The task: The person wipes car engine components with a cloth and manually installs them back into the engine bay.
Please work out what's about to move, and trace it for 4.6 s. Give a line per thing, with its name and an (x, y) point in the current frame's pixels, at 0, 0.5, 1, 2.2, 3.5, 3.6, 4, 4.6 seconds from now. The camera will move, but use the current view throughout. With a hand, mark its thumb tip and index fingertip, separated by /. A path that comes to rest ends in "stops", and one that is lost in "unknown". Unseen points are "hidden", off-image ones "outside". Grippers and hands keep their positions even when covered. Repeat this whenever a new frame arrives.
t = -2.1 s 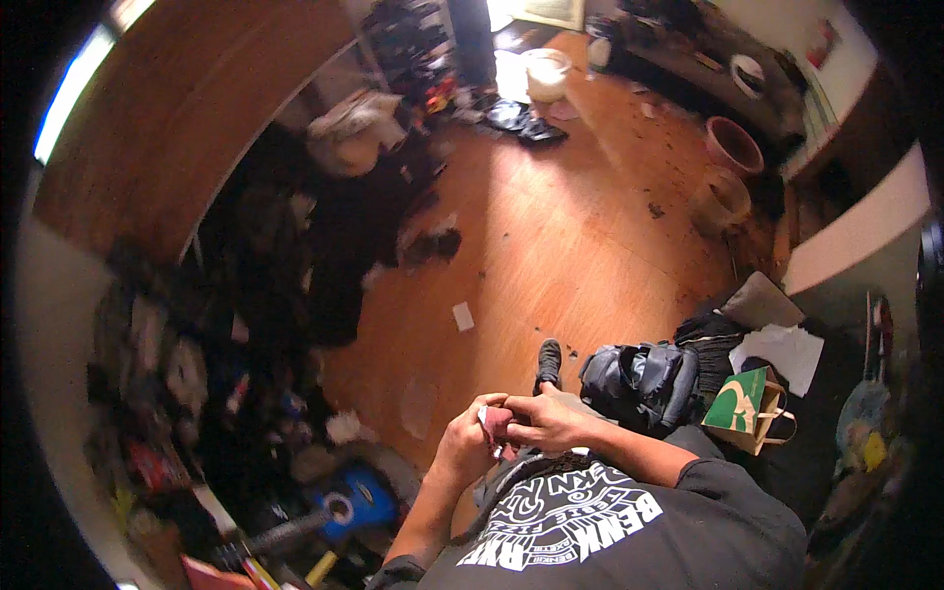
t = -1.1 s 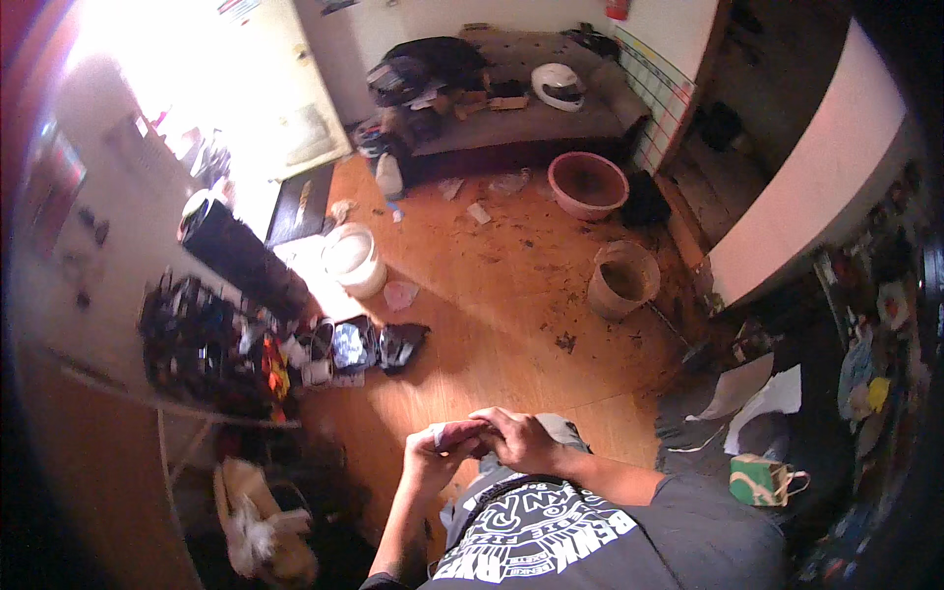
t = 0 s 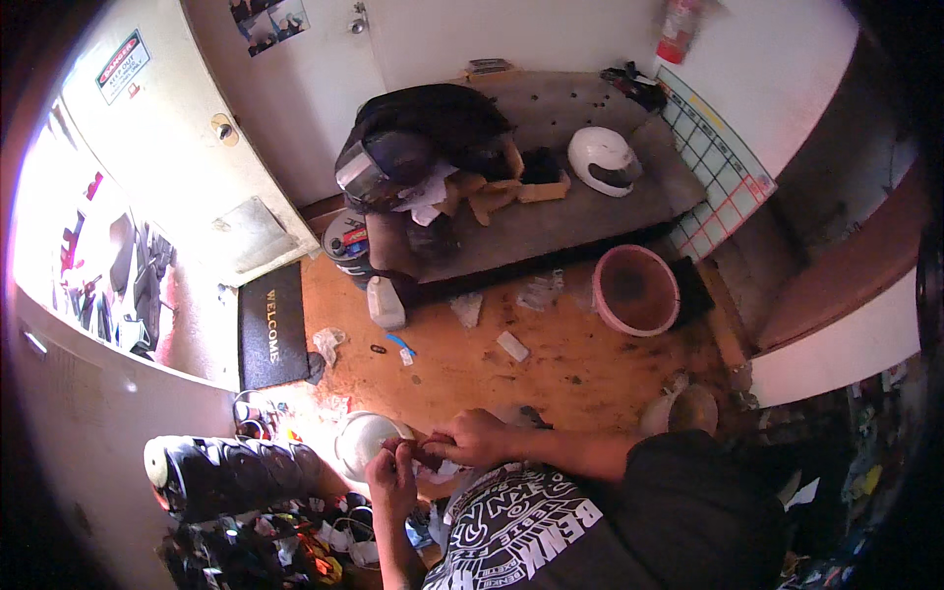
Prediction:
pink, red and navy patchwork rag: (428, 457) (301, 331) (202, 317) (116, 283) (132, 202) (137, 194) (150, 164) (152, 145)
left hand: (403, 446)/(412, 445) (268, 325)/(261, 314) (202, 315)/(210, 315) (112, 285)/(116, 283) (129, 199)/(135, 201) (134, 193)/(139, 196) (148, 163)/(151, 166) (150, 145)/(153, 147)
right hand: (431, 452)/(428, 440) (311, 324)/(308, 324) (202, 309)/(201, 307) (110, 283)/(117, 279) (130, 195)/(132, 197) (135, 191)/(138, 193) (149, 160)/(149, 157) (156, 141)/(155, 141)

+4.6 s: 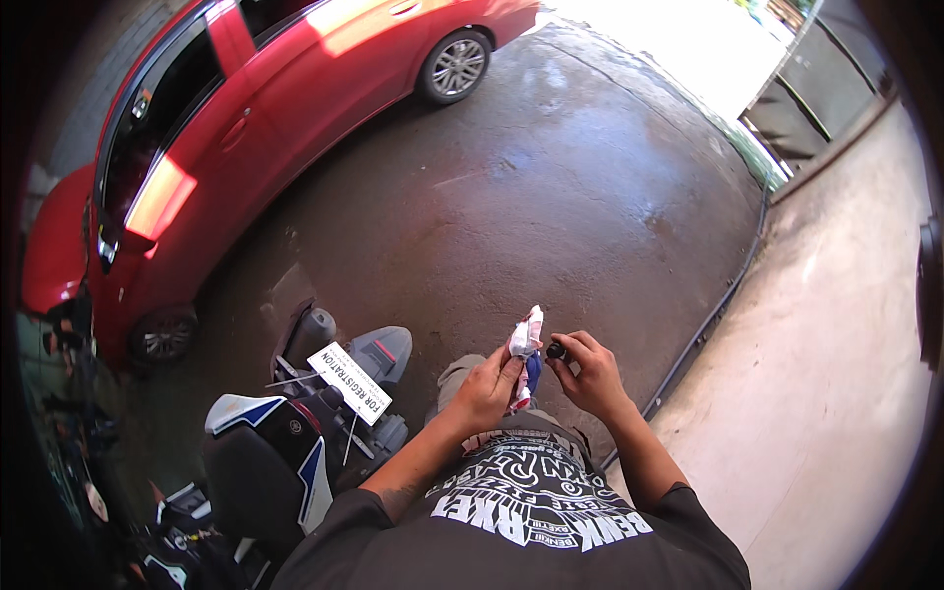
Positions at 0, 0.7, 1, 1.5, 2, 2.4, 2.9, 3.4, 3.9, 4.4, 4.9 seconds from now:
pink, red and navy patchwork rag: (527, 354) (343, 168) (296, 165) (215, 211) (142, 302) (120, 359) (101, 404) (89, 403) (77, 395) (73, 384) (70, 373)
small black and orange engine valve: (556, 351) (332, 185) (288, 153) (196, 208) (126, 282) (95, 331) (67, 367) (76, 394) (69, 389) (51, 375) (53, 367)
left hand: (519, 358)/(523, 352) (339, 167)/(352, 174) (285, 166)/(297, 159) (199, 223)/(206, 220) (139, 314)/(145, 304) (116, 377)/(120, 371) (99, 413)/(102, 412) (87, 411)/(88, 401) (76, 402)/(77, 392) (72, 386)/(74, 379) (69, 376)/(70, 369)
right hand: (557, 362)/(555, 341) (353, 168)/(348, 168) (294, 153)/(285, 153) (198, 206)/(194, 213) (123, 277)/(128, 291) (97, 331)/(94, 335) (74, 387)/(71, 386) (78, 396)/(76, 396) (70, 389)/(68, 390) (56, 382)/(55, 379) (55, 370)/(53, 367)

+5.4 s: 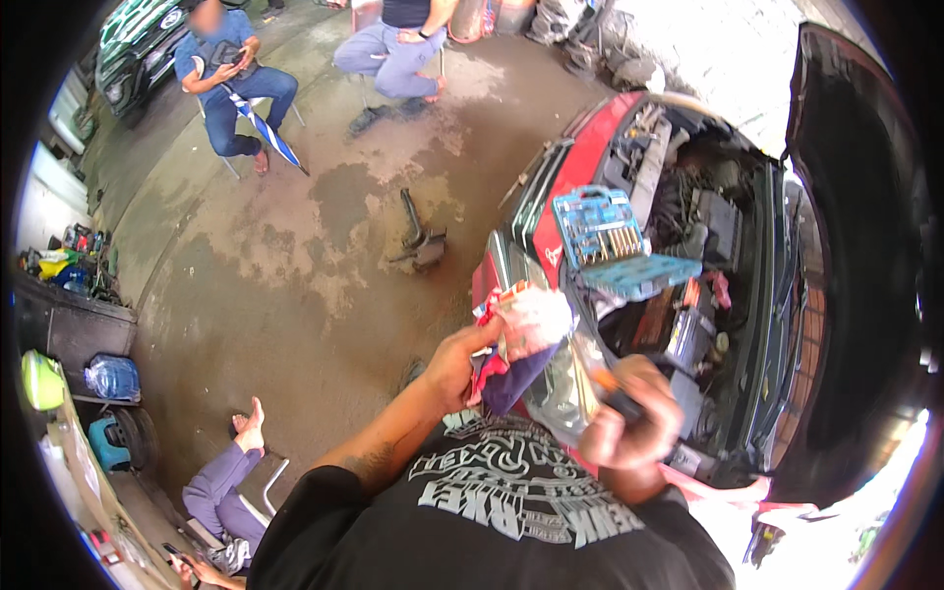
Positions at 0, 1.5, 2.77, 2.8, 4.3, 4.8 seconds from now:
pink, red and navy patchwork rag: (519, 342) (512, 416) (507, 399) (507, 400) (542, 352) (554, 347)
small black and orange engine valve: (615, 394) (542, 375) (612, 317) (609, 317) (573, 329) (564, 354)
left hand: (496, 319)/(526, 327) (528, 338)/(551, 371) (486, 338)/(518, 357) (485, 339)/(517, 357) (537, 329)/(545, 321) (533, 353)/(550, 335)
right hand: (590, 405)/(622, 376) (527, 396)/(534, 355) (641, 300)/(595, 292) (639, 300)/(592, 291) (571, 352)/(578, 326) (554, 370)/(558, 350)

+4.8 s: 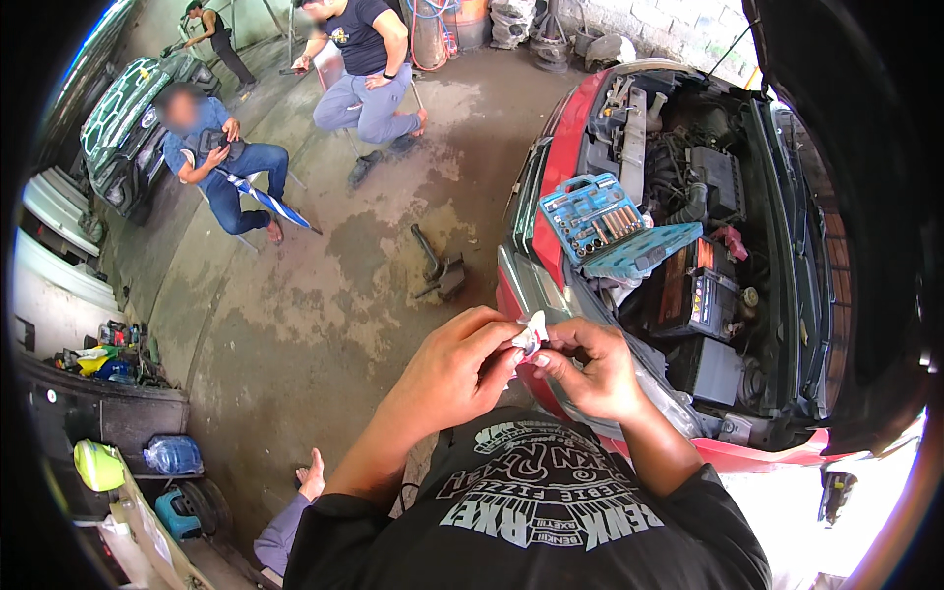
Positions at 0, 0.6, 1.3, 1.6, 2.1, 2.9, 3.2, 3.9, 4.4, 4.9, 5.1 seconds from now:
pink, red and navy patchwork rag: (528, 341) (514, 398) (525, 348) (511, 360) (509, 428) (423, 358) (363, 370) (350, 227) (341, 185) (330, 102) (336, 96)
small black and orange engine valve: (547, 345) (534, 367) hidden hidden hidden hidden hidden hidden hidden hidden hidden
left hand: (510, 351)/(521, 331) (505, 348)/(514, 356) (522, 365)/(525, 338) (509, 379)/(511, 365) (524, 414)/(514, 411) (426, 370)/(421, 360) (365, 349)/(372, 351) (353, 232)/(349, 238) (344, 172)/(354, 177) (329, 103)/(328, 105) (332, 97)/(334, 98)
right hand: (540, 363)/(541, 343) (523, 382)/(527, 356) (542, 335)/(534, 357) (525, 353)/(529, 370) (529, 396)/(548, 392) (422, 337)/(444, 358) (359, 330)/(380, 332) (346, 217)/(369, 233) (334, 145)/(347, 151) (337, 99)/(346, 113) (342, 97)/(347, 108)

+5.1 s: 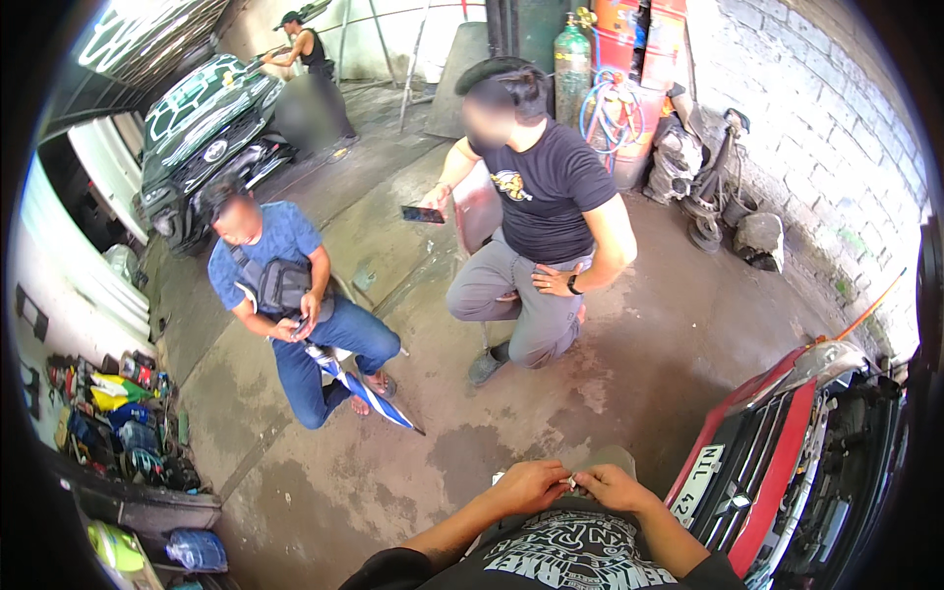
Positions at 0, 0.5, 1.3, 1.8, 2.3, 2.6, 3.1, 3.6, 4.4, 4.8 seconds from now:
pink, red and navy patchwork rag: (569, 482) (634, 420) (774, 319) (809, 296) (832, 317) (841, 331) (849, 337) stops
small black and orange engine valve: hidden (645, 418) hidden hidden (837, 329) (843, 334) (851, 341) stops
left hand: (565, 488)/(564, 481) (635, 421)/(633, 421) (775, 318)/(773, 316) (807, 294)/(807, 294) (834, 322)/(833, 325) (841, 332)/(841, 333) (850, 335)/(849, 339) stops
right hand: (576, 478)/(574, 489) (644, 428)/(644, 417) (782, 319)/(778, 329) (815, 296)/(805, 305) (835, 327)/(839, 331) (842, 337)/(835, 341) (850, 338)/(852, 345) stops

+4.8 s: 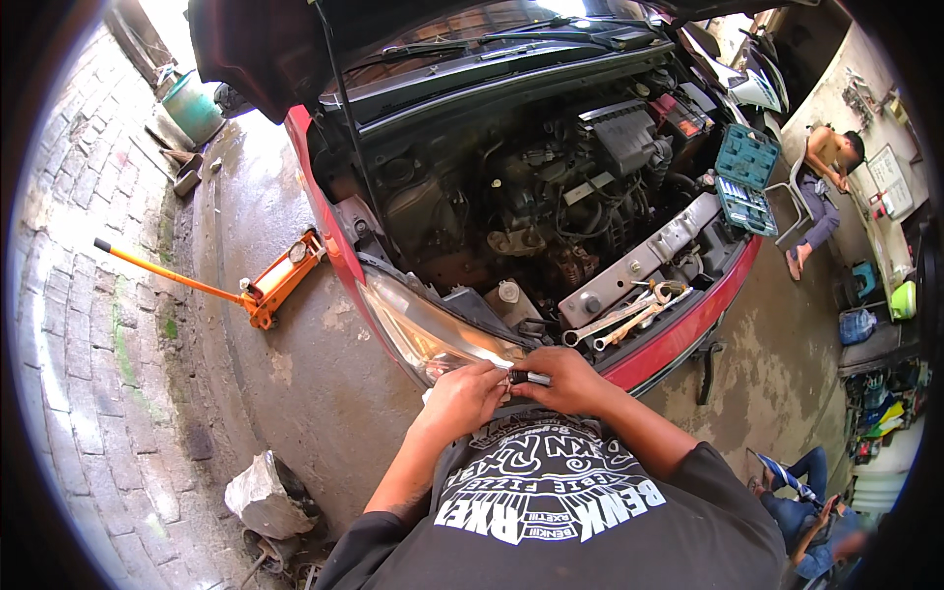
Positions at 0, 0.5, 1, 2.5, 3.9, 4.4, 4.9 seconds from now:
pink, red and navy patchwork rag: (501, 383) (491, 375) (496, 419) (485, 363) (496, 349) (506, 356) (490, 350)
small black and orange engine valve: (521, 376) (546, 341) (552, 350) (502, 352) (503, 384) (549, 338) (558, 341)
left hand: (499, 390)/(504, 379) (481, 358)/(489, 355) (463, 373)/(503, 369) (466, 368)/(483, 342) (465, 347)/(497, 330) (467, 346)/(502, 330) (458, 342)/(485, 344)
right hand: (516, 389)/(516, 368) (556, 349)/(533, 327) (569, 356)/(535, 337) (521, 361)/(510, 335) (525, 409)/(520, 389) (569, 333)/(537, 303) (577, 322)/(521, 293)

